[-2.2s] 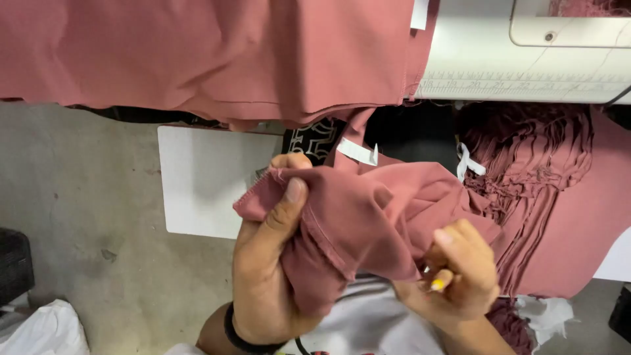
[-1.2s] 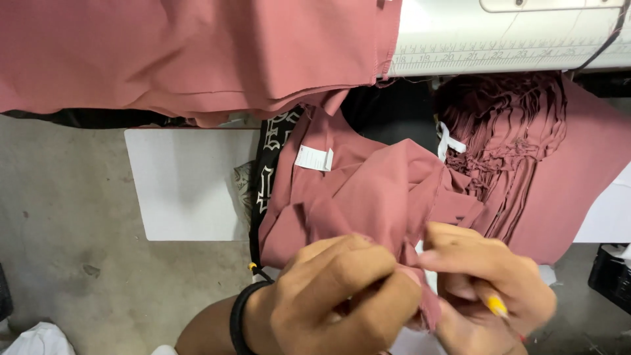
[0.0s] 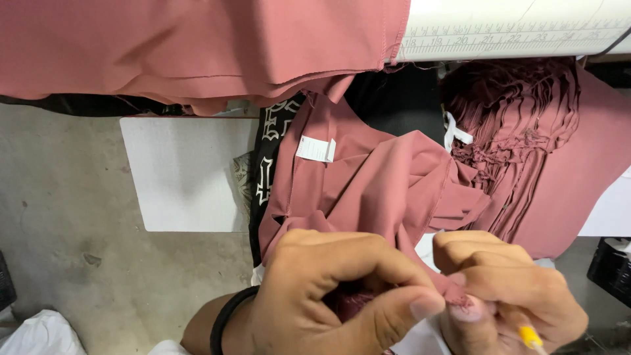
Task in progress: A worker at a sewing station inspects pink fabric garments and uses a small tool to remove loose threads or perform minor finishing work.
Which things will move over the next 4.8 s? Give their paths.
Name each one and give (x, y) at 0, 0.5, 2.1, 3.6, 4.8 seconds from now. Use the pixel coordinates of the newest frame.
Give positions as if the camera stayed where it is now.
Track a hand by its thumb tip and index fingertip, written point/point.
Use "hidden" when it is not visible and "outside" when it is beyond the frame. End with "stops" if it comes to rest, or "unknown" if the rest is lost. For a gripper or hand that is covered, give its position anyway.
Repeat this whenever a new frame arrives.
pink garment with white label: (370, 192) (363, 186) (377, 193) (364, 202) (368, 208)
yellow seam ripper: (528, 335) (553, 332) outside hidden hidden
left hand: (432, 303)/(436, 293) (432, 271)/(429, 278) (435, 284)/(414, 299) (347, 278)/(317, 312) (399, 301)/(414, 318)
right hand: (462, 299)/(456, 295) (484, 266)/(482, 251) outside (440, 317)/(445, 324) (436, 320)/(444, 330)

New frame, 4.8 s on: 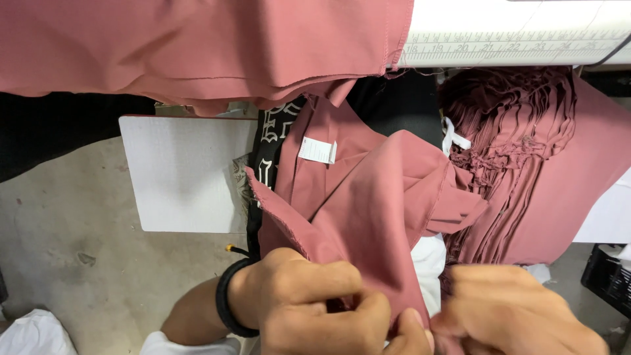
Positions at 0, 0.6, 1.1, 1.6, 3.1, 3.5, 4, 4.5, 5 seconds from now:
pink garment with white label: (365, 207) (362, 204) (364, 202) (360, 201) (375, 181) (373, 176) (378, 179) (405, 185) (441, 180)
yellow seam ripper: hidden hidden hidden (527, 330) hidden hidden hidden hidden (477, 264)
long pink thread: hidden hidden hidden (448, 318) hidden (502, 189) (483, 206) (459, 227) (433, 250)
left hand: (395, 299)/(409, 316) (393, 301)/(398, 310) (390, 298)/(396, 310) (396, 296)/(398, 305) (278, 177)/(307, 168) (256, 135)/(276, 140) (285, 119)/(302, 128) (335, 173)/(348, 162) (398, 229)/(409, 220)
right hand: (431, 318)/(439, 328) (433, 328)/(434, 320) (437, 319)/(423, 326) (509, 319)/(480, 344) unknown

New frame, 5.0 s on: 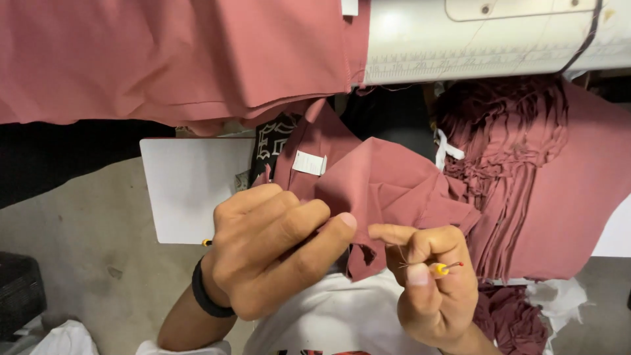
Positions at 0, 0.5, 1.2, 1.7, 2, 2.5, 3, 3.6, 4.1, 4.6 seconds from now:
pink garment with white label: (370, 187) hidden (363, 196) (339, 193) (345, 183) (358, 164) (358, 174) (362, 171) (385, 130) (385, 130)
yellow seam ripper: (439, 270) (417, 267) (500, 134) (553, 51) (582, 5) outside outside outside (601, 27) outside
long pink thread: (399, 256) (457, 237) (529, 213) (521, 97) (516, 32) (529, 22) (531, 42) (548, 39) (533, 55) (533, 28)
left hand: (331, 229)/(345, 222) (316, 287)/(337, 273) (278, 192)/(282, 184) (247, 182)/(244, 177) (262, 175)/(256, 172) (275, 165)/(272, 163) (282, 173)/(280, 172) (286, 177)/(284, 176) (371, 199)/(376, 156) (533, 133)/(537, 8)
right hand: (419, 264)/(414, 263) (395, 267)/(397, 267) outside unknown

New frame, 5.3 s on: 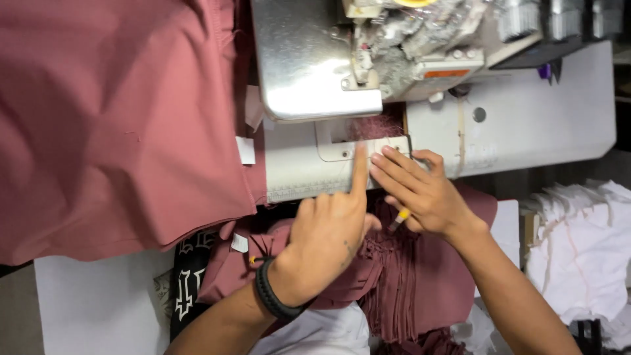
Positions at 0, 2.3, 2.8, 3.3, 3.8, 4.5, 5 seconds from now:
pink garment with white label: (271, 256) hidden (261, 296) (198, 354) (179, 342) outside (179, 344)
yellow seam ripper: (402, 215) (384, 179) (378, 151) (389, 272) outside outside outside
right hand: (391, 193)/(377, 167) (379, 167)/(373, 130) (373, 147)/(359, 110) (365, 248)/(348, 208) (293, 334)/(298, 314) outside/(295, 351) (342, 354)/(339, 336)

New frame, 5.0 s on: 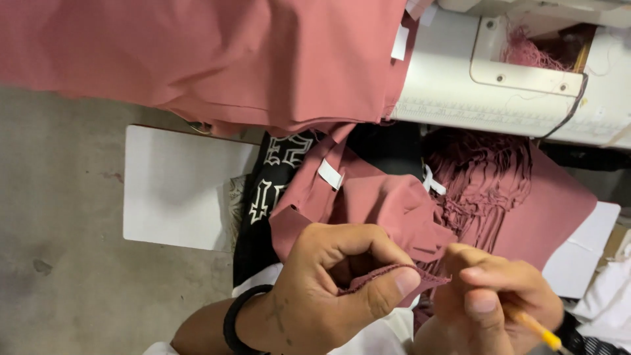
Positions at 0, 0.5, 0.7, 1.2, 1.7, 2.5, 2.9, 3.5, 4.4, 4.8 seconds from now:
pink garment with white label: (370, 207) (371, 206) (369, 205) (367, 207) (369, 206) (369, 196) (371, 195) (372, 200) (376, 195) (379, 192)
yellow seam ripper: (542, 333) (525, 345) (525, 347) (521, 352) outside outside outside (514, 352) (533, 354) outside
long pink thread: hidden hidden hidden hidden hidden (492, 290) hidden hidden (478, 292) (492, 294)
left hand: (414, 276)/(406, 287) (444, 282)/(438, 293) (435, 271)/(433, 283) (446, 276)/(456, 277) (448, 290)/(460, 275) (426, 258)/(431, 253) (431, 255)/(437, 252) (442, 262)/(453, 257) (430, 258)/(447, 262) (415, 260)/(421, 241)
right hand: (478, 293)/(467, 276) (469, 296)/(476, 283) (490, 294)/(486, 295) (484, 304)/(476, 293) (472, 291)/(475, 295) (564, 299)/(548, 322) outside (462, 288)/(469, 276) (493, 290)/(499, 295) (552, 306)/(556, 302)

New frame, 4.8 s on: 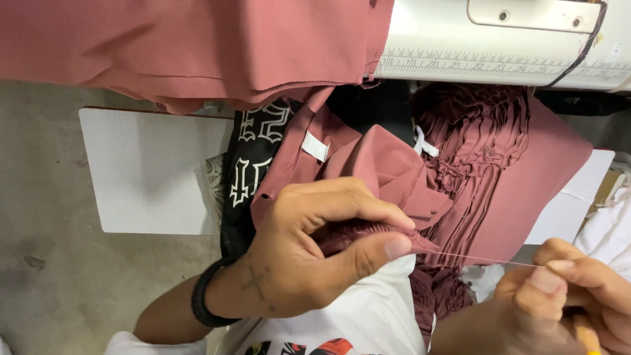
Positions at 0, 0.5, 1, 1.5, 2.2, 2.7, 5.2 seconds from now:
pink garment with white label: (360, 173) (368, 192) (392, 211) (386, 194) (373, 185) (375, 190) (370, 213)
yellow seam ripper: (587, 337) (572, 327) (500, 305) (419, 273) (526, 227) hidden hidden
long pink thread: (488, 259) (464, 228) (459, 263) (453, 232) (444, 184) (559, 222) hidden
left hand: (406, 253)/(412, 228) (350, 201)/(367, 193) (387, 194)/(407, 185) (404, 195)/(423, 192) (341, 189)/(361, 129) (384, 252)/(381, 194) (406, 289)/(392, 269)
right hand: (549, 268)/(555, 264) (577, 257)/(574, 273) (439, 265)/(455, 256) (392, 216)/(418, 205) (468, 178)/(469, 177) outside unknown

